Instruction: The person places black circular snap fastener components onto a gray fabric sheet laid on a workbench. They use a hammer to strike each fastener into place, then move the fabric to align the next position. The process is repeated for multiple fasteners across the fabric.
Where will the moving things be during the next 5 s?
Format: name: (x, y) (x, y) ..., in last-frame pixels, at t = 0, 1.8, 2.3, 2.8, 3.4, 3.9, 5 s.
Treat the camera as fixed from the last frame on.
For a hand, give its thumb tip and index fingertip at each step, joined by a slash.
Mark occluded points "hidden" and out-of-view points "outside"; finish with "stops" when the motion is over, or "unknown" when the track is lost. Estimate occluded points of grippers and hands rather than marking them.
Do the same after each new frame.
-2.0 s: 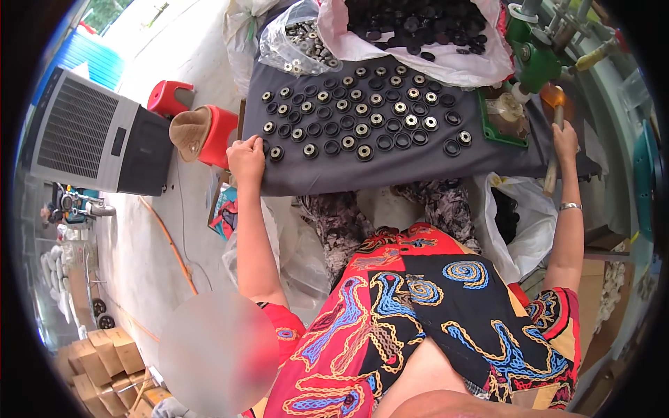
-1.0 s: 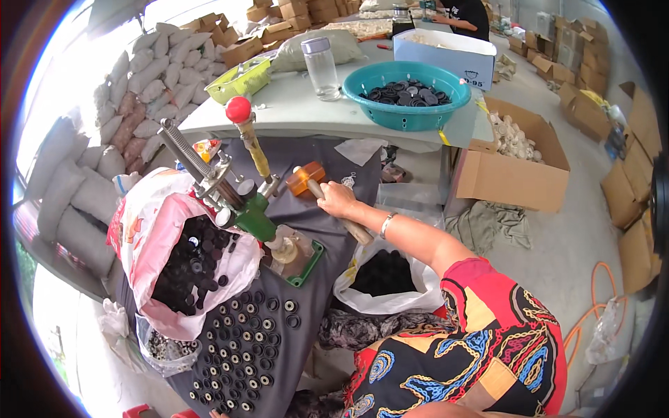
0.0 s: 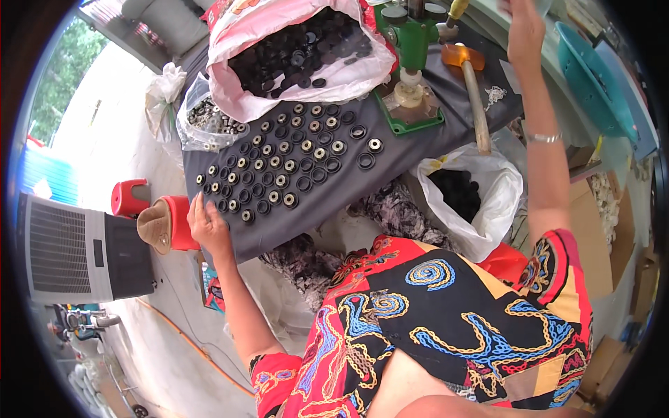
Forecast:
press lever with red knob: (458, 7) hidden hidden hidden outside outside (467, 14)
black wheel with metal bearing: (290, 199) (290, 199) (293, 194) (297, 198) (290, 203) (289, 208) (407, 88)
left hand: (210, 199)/(202, 189) (288, 203)/(276, 193) (295, 201)/(288, 188) (298, 203)/(293, 192) (291, 204)/(288, 193) (291, 206)/(287, 194) (417, 94)/(397, 62)

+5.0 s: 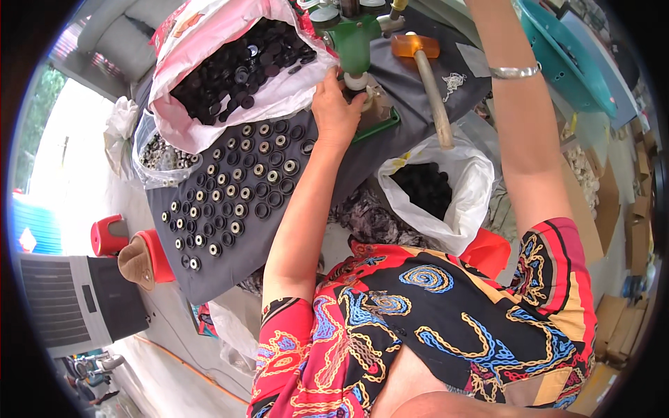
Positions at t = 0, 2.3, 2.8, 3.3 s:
black wheel with metal bearing: (213, 249) (214, 248) (218, 247) (319, 123)
left hand: (363, 97)/(336, 67) (220, 251)/(208, 243) (223, 248)/(213, 240) (325, 133)/(306, 107)

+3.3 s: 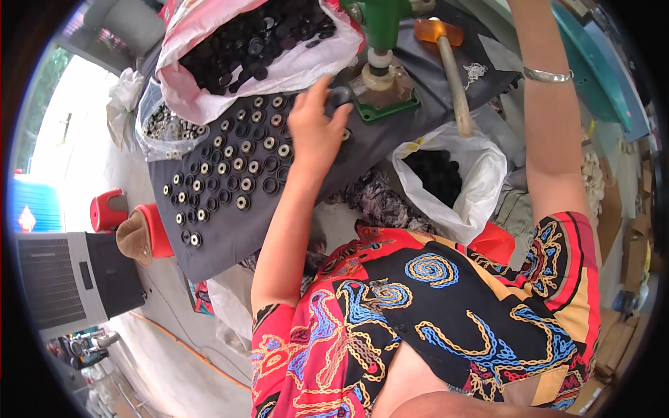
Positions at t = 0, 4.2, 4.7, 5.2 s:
black wheel with metal bearing: (195, 239) hidden (203, 232) (370, 87)
left hand: (344, 108)/(326, 79) (215, 239)/(202, 233) (216, 223)/(200, 214) (375, 95)/(353, 62)

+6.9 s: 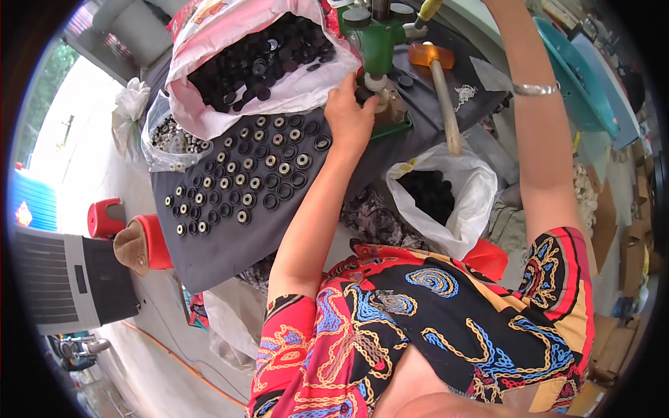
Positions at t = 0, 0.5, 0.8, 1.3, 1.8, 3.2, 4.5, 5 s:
press lever with red knob: (430, 9) hidden hidden hidden outside hidden hidden hidden
black wheel with metal bearing: (364, 95) (325, 154) (340, 178) (335, 190) (317, 205) (278, 217) (270, 224) (355, 118)
black round cap: (364, 93) (328, 156) (335, 177) (309, 190) (213, 255) stops
black round cap: hidden hidden hidden hidden hidden (194, 238) (268, 224) (356, 115)
left hand: (374, 99)/(354, 75) (316, 156)/(323, 141) (326, 173)/(328, 163) (293, 181)/(308, 178) (204, 244)/(204, 242) (196, 236)/(189, 227) (277, 231)/(275, 218) (361, 126)/(344, 96)
right hand: outside (358, 140)/(356, 98) (334, 194)/(331, 161) (335, 206)/(325, 180) (315, 224)/(304, 202) (404, 125)/(400, 105) outside outside

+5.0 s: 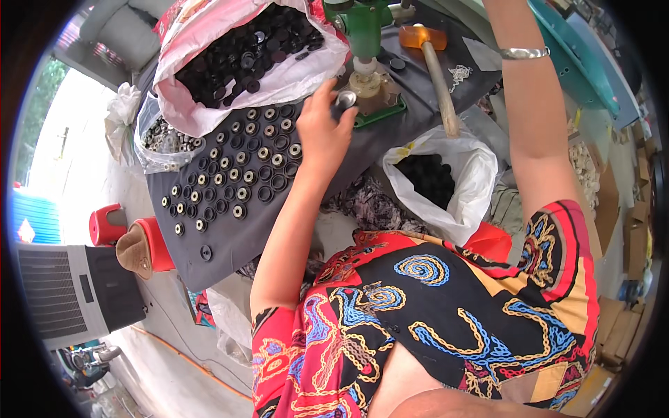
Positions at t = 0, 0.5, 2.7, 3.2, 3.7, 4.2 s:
black wheel with metal bearing: (345, 102) (362, 81) hidden hidden hidden hidden
black wheel with metal bearing: (200, 225) (200, 225) (199, 225) (199, 227) (195, 224) (359, 87)
black round cap: (345, 99) (362, 78) hidden hidden hidden hidden
left hand: (351, 109)/(332, 81) (374, 84)/(350, 54) (204, 228)/(195, 220) (206, 229)/(197, 221) (199, 226)/(191, 217) (364, 98)/(345, 68)

